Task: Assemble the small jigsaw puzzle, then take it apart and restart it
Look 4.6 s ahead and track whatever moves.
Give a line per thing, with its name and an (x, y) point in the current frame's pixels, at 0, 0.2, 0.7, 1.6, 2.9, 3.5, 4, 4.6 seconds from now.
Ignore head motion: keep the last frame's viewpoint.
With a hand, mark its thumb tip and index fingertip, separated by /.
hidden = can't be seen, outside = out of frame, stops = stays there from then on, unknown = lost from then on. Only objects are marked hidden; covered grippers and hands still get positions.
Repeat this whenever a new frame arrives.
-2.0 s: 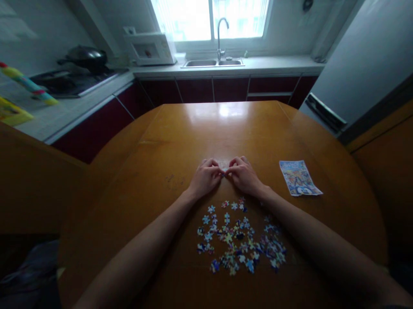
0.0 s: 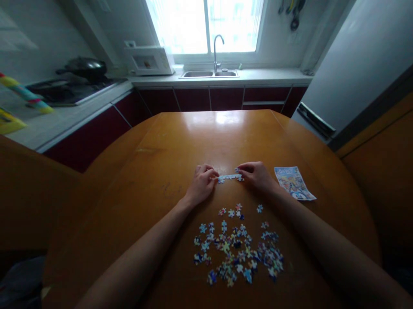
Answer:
light blue puzzle piece: (237, 170) (235, 172) (224, 179) stops
right hand: (239, 172)/(236, 170) (237, 174)/(233, 171) (228, 181)/(225, 181) (232, 179)/(228, 179) (230, 181)/(226, 183) (228, 181)/(227, 184) (227, 183)/(225, 185) (231, 180)/(226, 183)

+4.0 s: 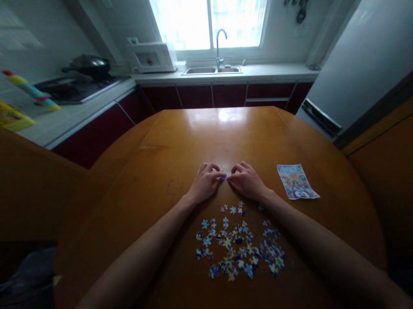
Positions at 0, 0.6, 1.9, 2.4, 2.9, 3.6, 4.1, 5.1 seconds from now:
light blue puzzle piece: (261, 206) (261, 206) (261, 206) (261, 206) (261, 206) (261, 206) (262, 205) (241, 176)
right hand: (229, 181)/(227, 183) (233, 178)/(228, 180) (236, 174)/(233, 177) (250, 162)/(243, 166) (251, 181)/(245, 181) (268, 190)/(265, 190) (267, 206)/(261, 206) (240, 178)/(238, 179)

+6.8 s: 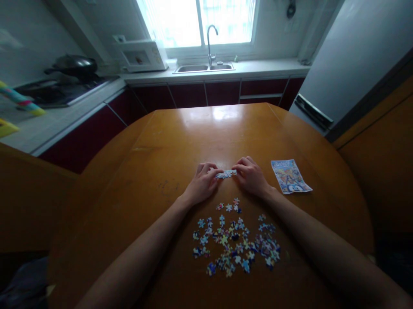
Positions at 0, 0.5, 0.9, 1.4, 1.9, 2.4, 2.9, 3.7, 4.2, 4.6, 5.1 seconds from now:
light blue puzzle piece: (204, 239) (204, 239) (204, 239) (204, 239) (204, 239) (203, 241) (212, 212) (240, 184) (238, 184) (237, 174) (235, 175)
right hand: (236, 172)/(231, 172) (234, 173)/(230, 177) (233, 174)/(229, 178) (233, 174)/(229, 178) (234, 172)/(226, 171) (207, 242)/(206, 244) (215, 215)/(214, 214) (245, 182)/(245, 184) (242, 185)/(240, 187) (239, 174)/(237, 175) (236, 175)/(234, 175)

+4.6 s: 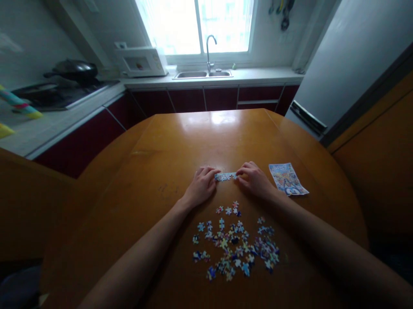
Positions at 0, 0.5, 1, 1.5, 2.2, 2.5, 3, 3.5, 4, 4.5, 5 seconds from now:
left hand: (215, 180)/(222, 173) (215, 180)/(222, 173) (214, 180)/(221, 173) (215, 180)/(222, 173) (215, 180)/(222, 173) (215, 180)/(222, 174) (215, 179)/(221, 174) (214, 180)/(220, 176) (215, 179)/(216, 176) (215, 180)/(213, 182) (216, 184)/(220, 185)

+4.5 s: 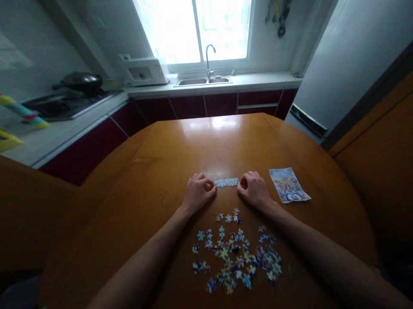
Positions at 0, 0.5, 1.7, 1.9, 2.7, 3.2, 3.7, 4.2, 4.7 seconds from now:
right hand: (241, 184)/(242, 186) (239, 187)/(235, 190) (249, 177)/(242, 177) (246, 177)/(241, 182) (246, 177)/(241, 181) (247, 177)/(241, 178) stops

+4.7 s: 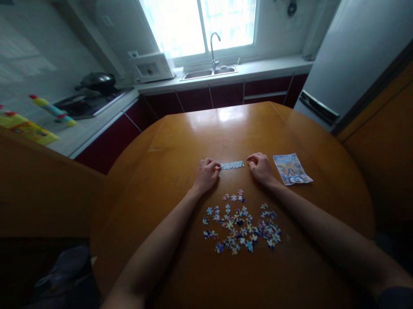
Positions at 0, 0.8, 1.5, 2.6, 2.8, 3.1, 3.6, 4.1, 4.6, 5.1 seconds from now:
pale multicolored puzzle piece: (234, 197) (234, 197) (234, 197) (234, 197) (234, 197) (234, 197) (234, 197) (234, 197) (234, 197) (230, 173)
right hand: (252, 162)/(247, 161) (265, 193)/(263, 194) (266, 194)/(263, 195) (266, 197)/(264, 196) (264, 198)/(264, 197) (261, 204)/(263, 196) (261, 196)/(262, 196) (261, 193)/(262, 194) (234, 196)/(233, 200) (229, 173)/(227, 172)

